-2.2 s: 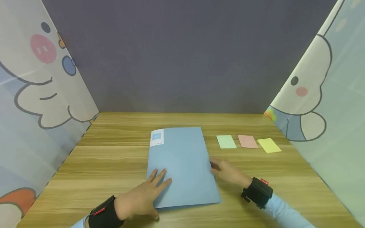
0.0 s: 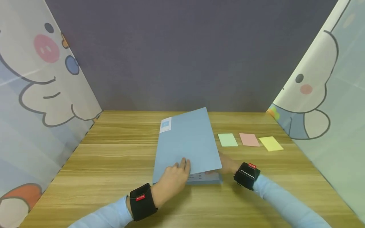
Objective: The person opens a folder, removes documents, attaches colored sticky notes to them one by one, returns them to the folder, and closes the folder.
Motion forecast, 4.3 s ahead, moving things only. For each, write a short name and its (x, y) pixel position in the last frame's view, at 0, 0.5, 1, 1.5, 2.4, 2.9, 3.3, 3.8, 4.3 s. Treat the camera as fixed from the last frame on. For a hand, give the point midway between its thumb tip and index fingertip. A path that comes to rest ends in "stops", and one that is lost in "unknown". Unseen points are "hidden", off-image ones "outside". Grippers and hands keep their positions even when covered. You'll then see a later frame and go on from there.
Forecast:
light blue folder: (187, 147) (161, 148) (157, 147) (156, 149) stops
left hand: (186, 171) (151, 163) (118, 170) (111, 176) (102, 166) (113, 176) (131, 164) (160, 151) (160, 153)

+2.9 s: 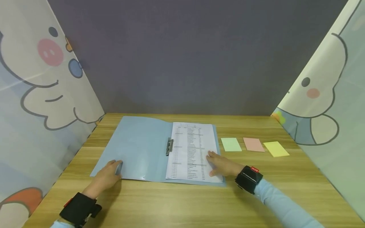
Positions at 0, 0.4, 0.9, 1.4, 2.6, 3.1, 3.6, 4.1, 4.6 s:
left hand: (117, 172) (136, 162) (164, 151) (164, 153) unknown
right hand: (209, 168) (208, 168) (208, 169) (208, 162) (211, 151) (208, 154) stops

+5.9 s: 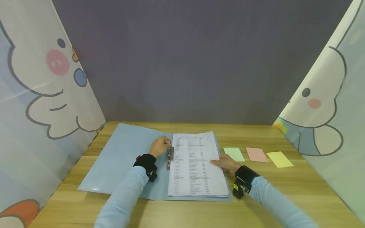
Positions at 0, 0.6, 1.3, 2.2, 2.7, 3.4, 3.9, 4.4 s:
light blue folder: (162, 161) (162, 161) (162, 161) (162, 161) (162, 162) (146, 158) (141, 158) (136, 157)
stack of printed documents: (196, 163) (196, 163) (208, 158) (230, 165) (225, 167) (210, 168) (196, 167) (195, 166)
left hand: (169, 144) (169, 144) (166, 149) (173, 171) (182, 193) (161, 189) unknown
right hand: (211, 164) (211, 163) (224, 159) (246, 165) (242, 167) (227, 167) (213, 166) (205, 169)

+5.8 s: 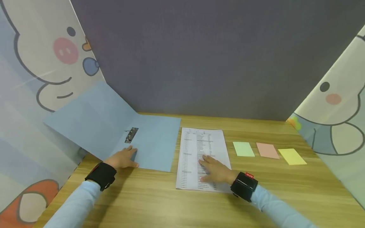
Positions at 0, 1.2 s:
light blue folder: (123, 137) (113, 132)
left hand: (134, 161) (124, 155)

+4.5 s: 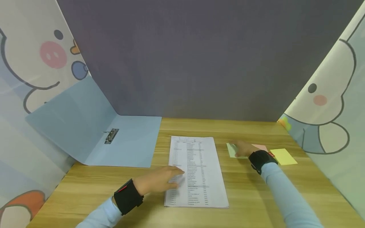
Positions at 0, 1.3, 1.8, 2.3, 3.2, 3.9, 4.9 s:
green sticky note pad: (234, 150) (221, 156) (194, 168) (190, 166) (190, 162) stops
left hand: (180, 184) (186, 168) (197, 155) (192, 149) stops
right hand: (234, 151) (218, 150) (190, 162) (186, 162) (185, 172) (183, 172) (189, 167)

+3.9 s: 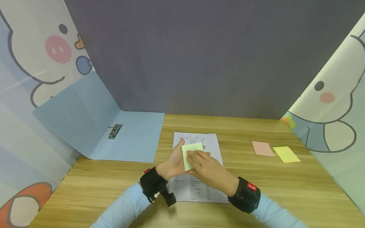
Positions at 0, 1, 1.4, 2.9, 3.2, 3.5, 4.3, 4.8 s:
green sticky note pad: (193, 156) (194, 156) (195, 155) (192, 157) (193, 158) (193, 160) (192, 158) (179, 124)
single green sticky note: hidden hidden hidden hidden (194, 151) (197, 149) (201, 145) (207, 150)
left hand: (195, 145) (194, 144) (196, 157) (194, 156) (194, 157) (193, 158) (192, 156) (177, 132)
right hand: (187, 167) (193, 163) (194, 159) (199, 158) (203, 157) (205, 157) (209, 153) (214, 157)

